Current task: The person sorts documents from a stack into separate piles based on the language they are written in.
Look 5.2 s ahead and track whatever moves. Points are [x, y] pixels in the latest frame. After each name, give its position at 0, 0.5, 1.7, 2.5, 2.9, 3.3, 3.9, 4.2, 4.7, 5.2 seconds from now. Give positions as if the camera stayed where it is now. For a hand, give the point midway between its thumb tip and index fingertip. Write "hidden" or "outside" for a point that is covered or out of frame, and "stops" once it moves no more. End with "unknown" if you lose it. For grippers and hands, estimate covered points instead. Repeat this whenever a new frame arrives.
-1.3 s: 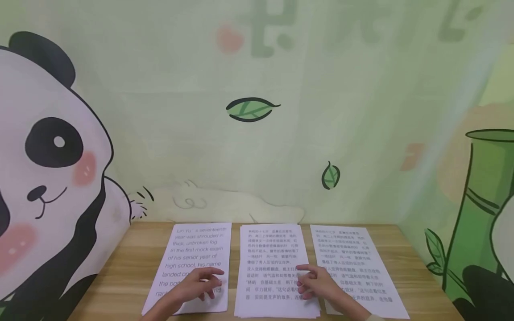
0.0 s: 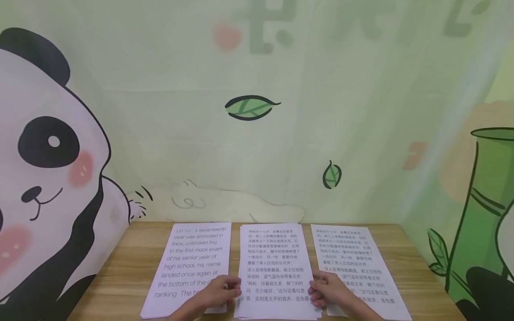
white sheet with Chinese text: [275, 267] [277, 270] [276, 267] [300, 257] [321, 260] [343, 261] [356, 271] stops
left hand: [239, 276] [241, 272] [239, 273] [261, 264] [279, 267] [300, 266] [315, 269] [314, 268] [308, 268] [272, 263]
right hand: [305, 268] [303, 268] [304, 269] [329, 262] [348, 265] [369, 267] [382, 272] [382, 272] [385, 273] [367, 266]

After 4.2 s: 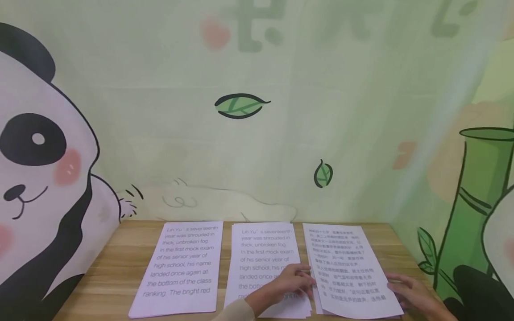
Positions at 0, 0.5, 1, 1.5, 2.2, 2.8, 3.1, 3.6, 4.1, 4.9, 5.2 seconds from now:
white sheet with English text: [265, 267] [265, 267] [265, 267] [265, 267] [265, 267] [266, 267] [267, 268] [268, 268] [269, 266] [250, 256] [239, 255]
left hand: [305, 267] [299, 267] [263, 262] [233, 264] [227, 273] [230, 272] [231, 270] [232, 275] [230, 275] [211, 270] [200, 269]
right hand: [372, 270] [375, 271] [357, 265] [319, 265] [299, 269] [296, 269] [295, 267] [297, 271] [297, 270] [280, 266] [268, 264]

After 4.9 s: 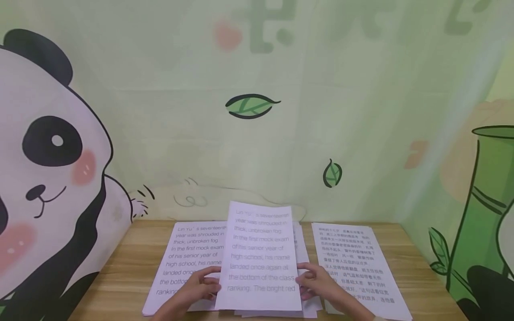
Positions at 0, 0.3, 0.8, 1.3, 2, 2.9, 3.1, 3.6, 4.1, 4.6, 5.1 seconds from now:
white sheet with English text: [260, 255] [249, 254] [225, 252] [209, 257] [198, 264] stops
left hand: [221, 268] [210, 268] [189, 266] [175, 268] [165, 269] [159, 269] [162, 265] [199, 268] [225, 269] [237, 273] [239, 272]
right hand: [289, 265] [278, 263] [256, 259] [241, 261] [229, 261] [227, 262] [231, 262] [255, 259] [289, 262] [306, 261] [305, 265]

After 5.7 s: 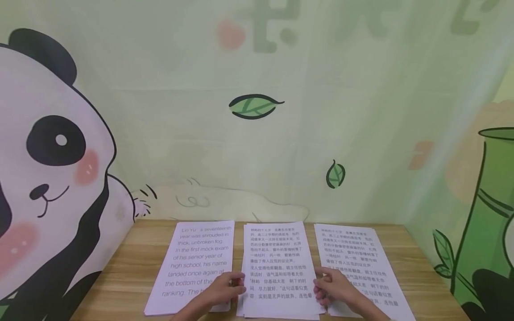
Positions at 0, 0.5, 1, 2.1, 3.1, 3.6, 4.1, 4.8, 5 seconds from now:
white sheet with Chinese text: [279, 267] [281, 269] [280, 269] [286, 260] [323, 262] [346, 264] [360, 271] stops
left hand: [244, 273] [245, 270] [243, 272] [250, 269] [281, 268] [303, 267] [317, 269] [317, 267] [313, 265]
right hand: [308, 267] [307, 265] [306, 268] [314, 260] [349, 263] [371, 266] [381, 272] stops

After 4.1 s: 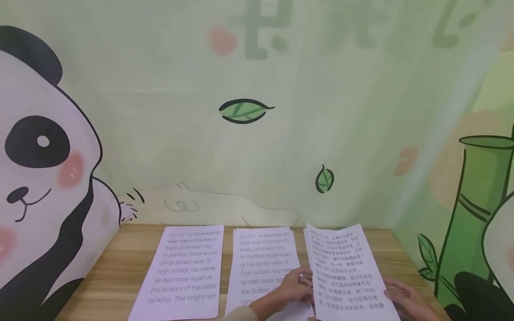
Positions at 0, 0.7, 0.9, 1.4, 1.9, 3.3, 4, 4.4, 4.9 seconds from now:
left hand: [306, 273] [307, 271] [303, 269] [274, 263] [240, 270] [228, 280] stops
right hand: [368, 276] [371, 276] [372, 275] [362, 272] [330, 270] [296, 283] stops

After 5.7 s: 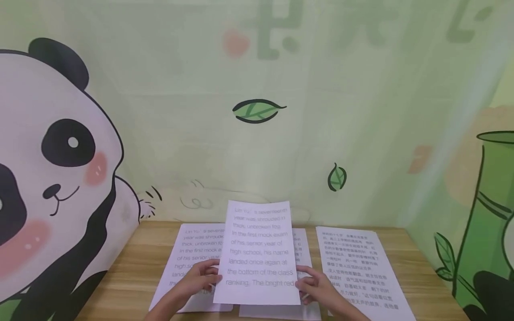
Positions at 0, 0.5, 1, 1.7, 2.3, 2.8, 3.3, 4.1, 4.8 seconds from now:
white sheet with English text: [259, 252] [238, 250] [222, 249] [209, 267] [202, 266] stops
left hand: [222, 261] [203, 259] [189, 259] [178, 270] [169, 270] [164, 266] [199, 261] [238, 272] [243, 279]
right hand: [289, 266] [270, 260] [254, 260] [240, 271] [231, 272] [234, 270] [256, 268] [301, 267] [309, 273]

